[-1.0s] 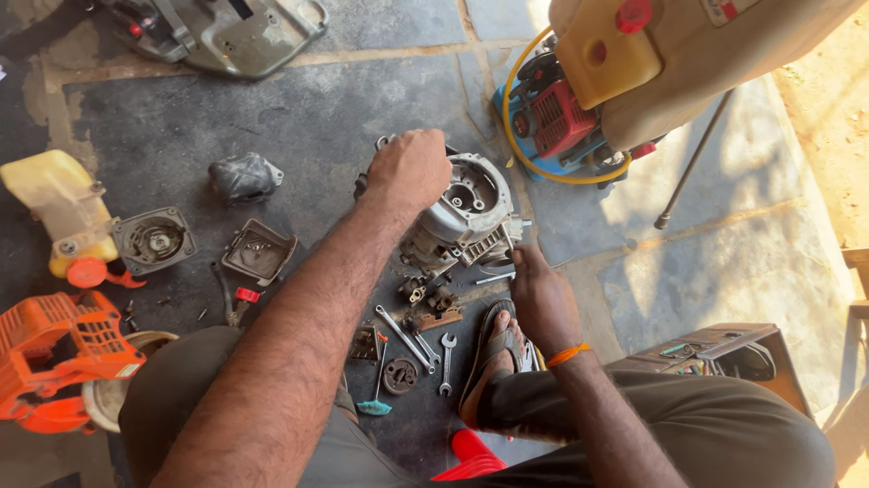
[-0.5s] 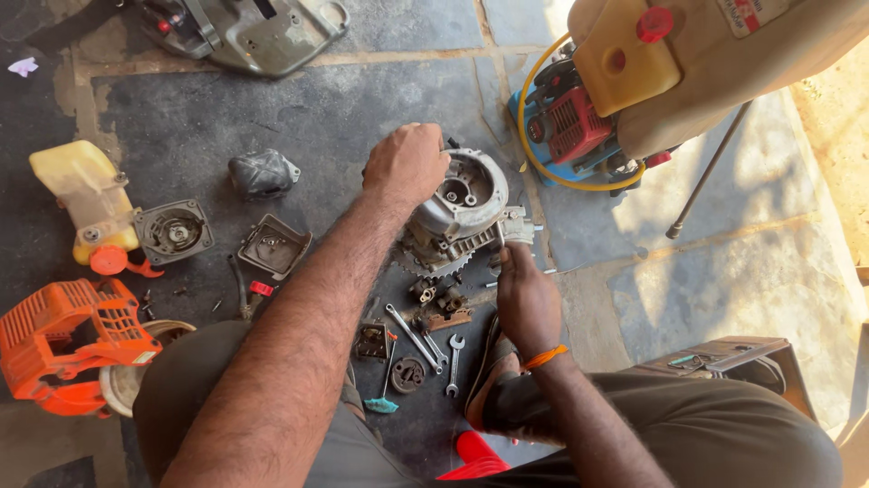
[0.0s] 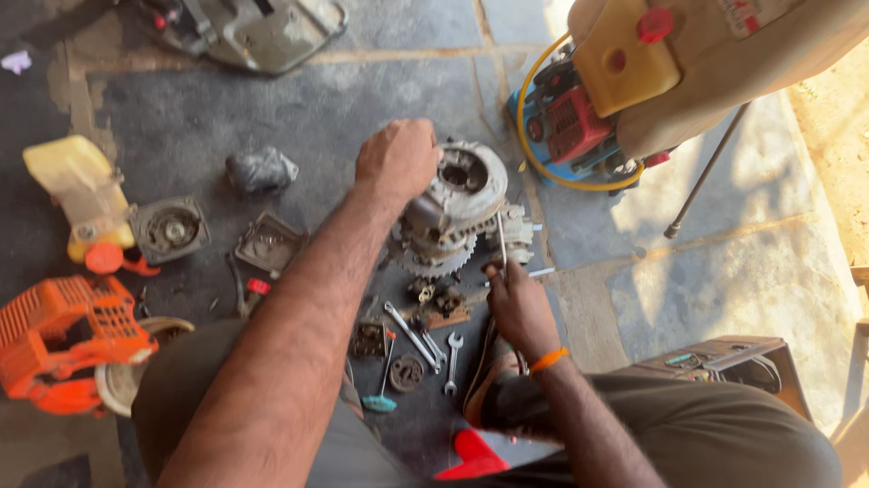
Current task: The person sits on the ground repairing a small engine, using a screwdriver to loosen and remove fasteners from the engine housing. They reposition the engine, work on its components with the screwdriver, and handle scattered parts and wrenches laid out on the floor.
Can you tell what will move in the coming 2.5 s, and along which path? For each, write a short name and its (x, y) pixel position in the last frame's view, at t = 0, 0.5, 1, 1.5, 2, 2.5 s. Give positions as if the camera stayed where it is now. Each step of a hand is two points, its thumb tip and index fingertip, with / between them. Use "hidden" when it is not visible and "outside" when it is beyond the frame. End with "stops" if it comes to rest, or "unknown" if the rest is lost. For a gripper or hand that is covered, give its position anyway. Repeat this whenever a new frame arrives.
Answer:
silver ring-shaped engine cover: (458, 183) (460, 175) (454, 200) (451, 206) (242, 114) outside
green-handled screwdriver: (504, 252) (528, 235) (526, 196) stops
small metal engine block: (445, 224) (447, 214) (440, 217) (441, 222) (439, 205) (443, 187)
left hand: (437, 149)/(429, 146) (424, 145)/(424, 142) (427, 177)/(420, 164) (430, 179)/(420, 173) (166, 119)/(137, 117) outside
right hand: (489, 271)/(489, 268) (529, 264)/(524, 264) (508, 206)/(494, 218) (505, 212)/(490, 221) (506, 212)/(495, 218) (508, 199)/(500, 208)

